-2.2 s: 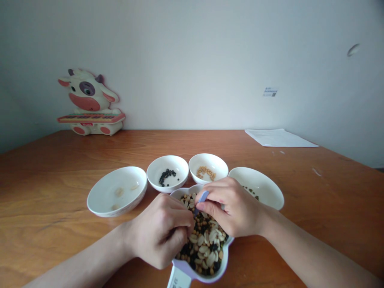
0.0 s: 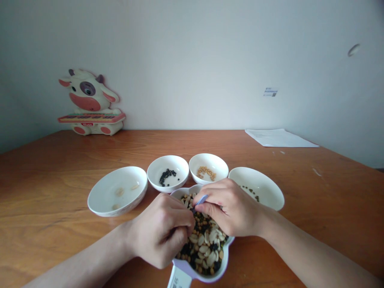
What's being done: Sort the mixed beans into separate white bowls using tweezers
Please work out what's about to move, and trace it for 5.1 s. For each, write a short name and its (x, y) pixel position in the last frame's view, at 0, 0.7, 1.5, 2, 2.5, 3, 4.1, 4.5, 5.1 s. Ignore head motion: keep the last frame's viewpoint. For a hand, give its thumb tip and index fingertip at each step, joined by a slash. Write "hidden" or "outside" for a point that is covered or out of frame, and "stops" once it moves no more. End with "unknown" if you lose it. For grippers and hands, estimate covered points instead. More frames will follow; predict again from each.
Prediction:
light purple plastic tweezers: (200, 202) (207, 195) (215, 198) (203, 201) (202, 201) (201, 203) (206, 220) (200, 197) (205, 209)
right hand: (197, 205)/(197, 217) (205, 197)/(207, 210) (215, 197)/(215, 209) (201, 204)/(200, 214) (199, 204)/(197, 213) (197, 208)/(196, 219) (204, 216)/(197, 221) (197, 201)/(195, 206) (205, 212)/(210, 223)

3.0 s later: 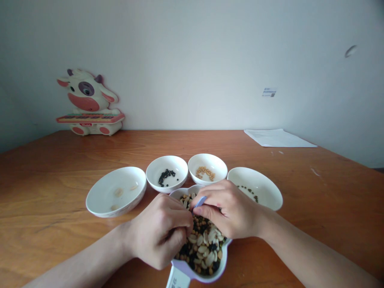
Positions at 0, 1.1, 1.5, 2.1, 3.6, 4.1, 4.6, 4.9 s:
light purple plastic tweezers: (199, 203) (204, 220) (199, 197) (204, 210) (217, 188) (247, 153) (200, 206) (199, 206)
right hand: (195, 208)/(195, 219) (203, 216)/(195, 221) (196, 201)/(193, 207) (204, 213)/(208, 224) (217, 188)/(223, 202) (243, 154)/(246, 164) (196, 210)/(195, 219) (195, 210)/(198, 221)

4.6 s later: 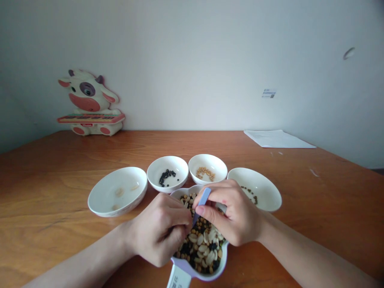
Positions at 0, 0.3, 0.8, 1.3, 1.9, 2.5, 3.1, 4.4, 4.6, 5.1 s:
light purple plastic tweezers: (202, 205) (200, 205) (199, 207) (199, 208) (201, 205) (201, 206) (203, 202) (202, 206) (199, 207) (221, 181)
right hand: (198, 209)/(197, 217) (197, 209)/(200, 220) (198, 210)/(199, 222) (199, 210)/(203, 221) (200, 209)/(206, 221) (200, 210)/(213, 223) (202, 208)/(209, 218) (201, 211)/(214, 221) (200, 213)/(216, 221) (220, 182)/(219, 191)

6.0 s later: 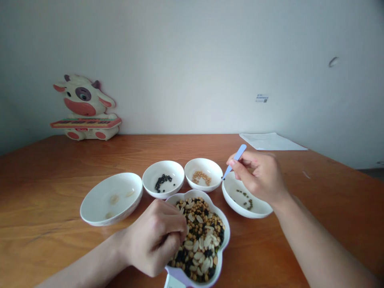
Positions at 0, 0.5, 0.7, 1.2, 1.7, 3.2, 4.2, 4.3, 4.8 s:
light purple plastic tweezers: (235, 161) (237, 159) (233, 160) (186, 162) (259, 185) (255, 180) (260, 183) stops
left hand: (181, 233)/(178, 252) (186, 222)/(188, 239) (187, 224)/(189, 239) (183, 226)/(181, 249) (186, 227)/(186, 249) (184, 223)/(186, 243) (182, 223)/(182, 242) stops
right hand: (230, 161)/(231, 170) (235, 158)/(233, 167) (231, 160)/(228, 168) (186, 162)/(183, 172) (256, 184)/(256, 187) (254, 180)/(252, 185) (259, 181)/(260, 188) stops

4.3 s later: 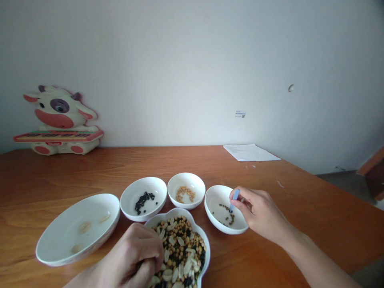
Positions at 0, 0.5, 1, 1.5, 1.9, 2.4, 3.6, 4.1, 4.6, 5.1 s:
light purple plastic tweezers: (235, 200) (235, 199) (233, 201) (233, 199) (231, 200) (234, 197) (169, 213) (162, 245) (158, 250) (157, 252)
left hand: (155, 253)/(154, 277) (154, 255)/(154, 277) (155, 255)/(156, 280) (157, 255)/(155, 282) (156, 254)/(156, 280) (153, 255)/(152, 283) (142, 261)/outside (149, 261)/(149, 283) (146, 263)/(146, 283) (146, 261)/(146, 280)
right hand: (234, 198)/(236, 205) (234, 197)/(235, 205) (233, 199)/(235, 206) (232, 198)/(240, 207) (230, 198)/(237, 207) (233, 196)/(235, 203) (170, 220)/(160, 220) (164, 245)/(149, 256) (161, 248)/(144, 262) (162, 248)/(141, 266)

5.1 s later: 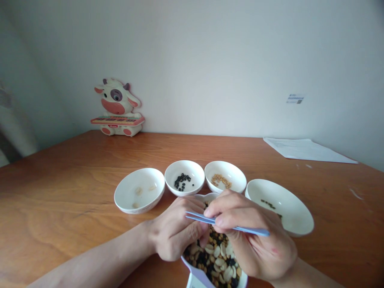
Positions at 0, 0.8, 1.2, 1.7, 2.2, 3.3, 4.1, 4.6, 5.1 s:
light purple plastic tweezers: (226, 224) (231, 225) (229, 225) (227, 211) (235, 188) (209, 202) (207, 200) (211, 205) (212, 199)
left hand: (210, 229)/(202, 246) (209, 232)/(201, 248) (209, 232)/(201, 247) (212, 232)/(201, 251) (203, 218)/(194, 246) (198, 217)/(190, 244) stops
right hand: (225, 222)/(218, 231) (227, 226)/(223, 231) (226, 224)/(219, 231) (225, 213)/(220, 216) (231, 192)/(230, 190) (210, 205)/(207, 210) (208, 200)/(205, 207) (211, 207)/(209, 215) (211, 201)/(208, 206)

